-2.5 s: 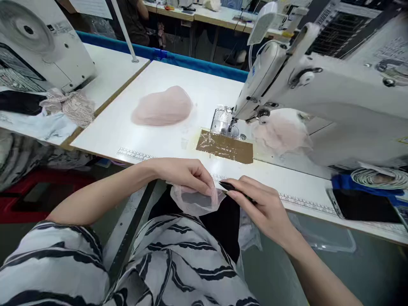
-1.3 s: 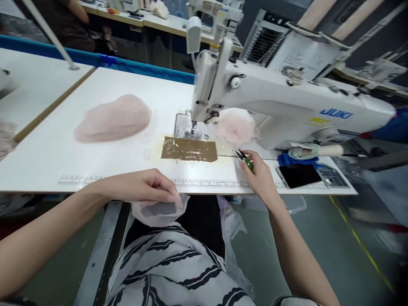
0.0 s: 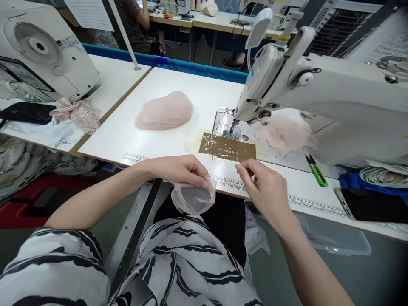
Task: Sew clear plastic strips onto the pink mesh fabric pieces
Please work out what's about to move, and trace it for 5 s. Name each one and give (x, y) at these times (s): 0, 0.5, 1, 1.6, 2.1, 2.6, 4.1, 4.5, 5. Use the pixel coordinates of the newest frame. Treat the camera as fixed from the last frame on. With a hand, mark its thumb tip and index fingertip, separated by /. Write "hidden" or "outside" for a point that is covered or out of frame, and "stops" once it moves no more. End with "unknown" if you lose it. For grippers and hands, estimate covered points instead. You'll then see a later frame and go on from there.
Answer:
sheer pink mesh fabric piece: (193, 198) (177, 182) (164, 169) (151, 180) (162, 185) (174, 190) (173, 201) (175, 199) (151, 184)
green thread snips with black blades: (316, 171) (316, 171) (316, 171) (316, 171) (320, 173) (325, 176) (208, 188) (207, 188) (272, 168)
left hand: (212, 188)/(212, 195) (189, 172)/(193, 169) (158, 157)/(157, 157) (169, 172)/(166, 177) unknown
right hand: (239, 169)/(235, 174) (188, 169)/(195, 176) (184, 162)/(190, 167) (170, 158)/(176, 166) (294, 160)/(292, 156) (319, 174)/(313, 169) (207, 192)/(194, 180) (206, 189)/(192, 182) (264, 168)/(264, 155)

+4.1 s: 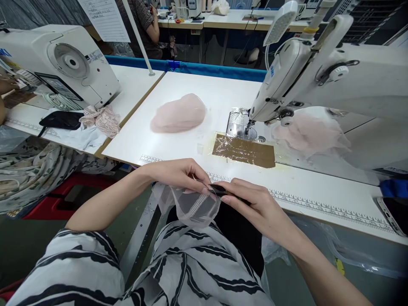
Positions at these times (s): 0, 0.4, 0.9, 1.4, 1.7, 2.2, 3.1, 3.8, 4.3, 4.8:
sheer pink mesh fabric piece: (190, 204) (192, 202) (167, 186) (164, 185) (168, 181) (170, 140) (182, 112) hidden hidden hidden
green thread snips with black blades: (224, 192) (222, 192) (294, 172) (351, 170) (344, 176) stops
left hand: (211, 193)/(215, 200) (211, 194)/(218, 200) (183, 174)/(184, 177) (188, 161)/(189, 163) (192, 158)/(203, 158) (154, 135)/(152, 140) (173, 101)/(174, 97) unknown
right hand: (225, 196)/(210, 183) (223, 194)/(208, 185) (285, 172)/(285, 158) (337, 165)/(342, 165) (197, 171)/(189, 158) (186, 123)/(189, 130) (204, 101)/(203, 102) (273, 161)/(260, 160) outside outside

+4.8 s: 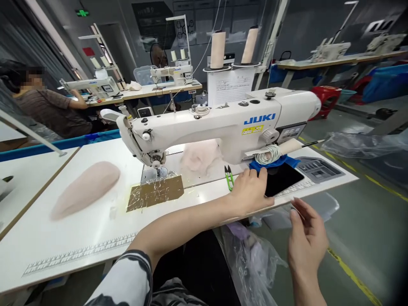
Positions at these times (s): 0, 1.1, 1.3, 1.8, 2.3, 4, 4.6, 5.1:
black smartphone: (280, 179) (269, 194) (265, 190) (259, 181) stops
left hand: (274, 198)/(264, 171) (259, 226)/(253, 184) (256, 222)/(247, 181) (249, 212)/(241, 174) (243, 200)/(241, 174) (241, 205)/(241, 175) stops
right hand: (293, 209)/(297, 200) (290, 193)/(264, 179) (292, 188)/(263, 177) (280, 177)/(261, 167) (277, 177)/(260, 170) (271, 168)/(263, 169) (267, 169)/(263, 172) (274, 167)/(264, 165)

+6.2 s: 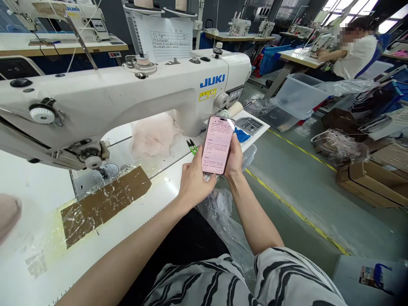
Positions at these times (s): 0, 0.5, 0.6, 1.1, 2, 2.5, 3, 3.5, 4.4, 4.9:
right hand: (234, 133)/(218, 131) (238, 133)/(221, 132) (238, 133)/(221, 132) (238, 132)/(221, 132) (237, 134)/(220, 133) (233, 136)/(219, 135) (230, 138)/(219, 136) (237, 131)/(217, 129) (234, 135)/(217, 133) (229, 139)/(219, 140)

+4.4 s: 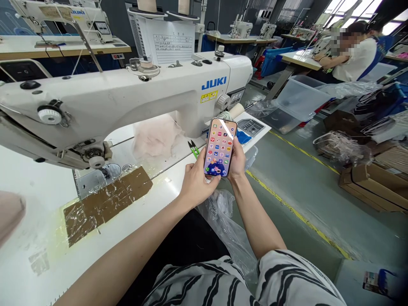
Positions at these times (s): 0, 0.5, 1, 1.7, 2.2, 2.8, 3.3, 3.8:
black smartphone: (221, 148) (219, 149) (214, 153) (208, 158) (210, 153) (212, 145) stops
left hand: (218, 176)/(207, 147) (215, 176)/(206, 147) (206, 157)/(204, 155) (193, 152)/(202, 161) (218, 168)/(198, 149) (208, 172)/(198, 147) (204, 171)/(194, 144) (204, 172)/(195, 143)
right hand: (235, 136)/(218, 135) (230, 140)/(220, 141) (224, 141)/(215, 143) (216, 144)/(206, 143) unknown

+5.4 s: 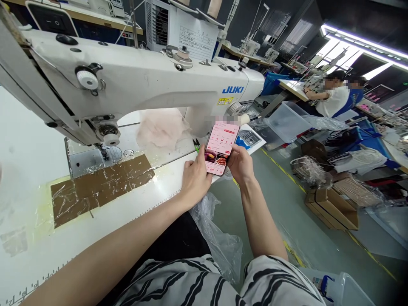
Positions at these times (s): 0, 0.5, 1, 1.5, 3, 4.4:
right hand: (231, 145)/(222, 141) (229, 137)/(223, 136) (231, 138)/(222, 139) (229, 145)/(220, 141) (225, 152)/(219, 143) (220, 159)/(219, 144)

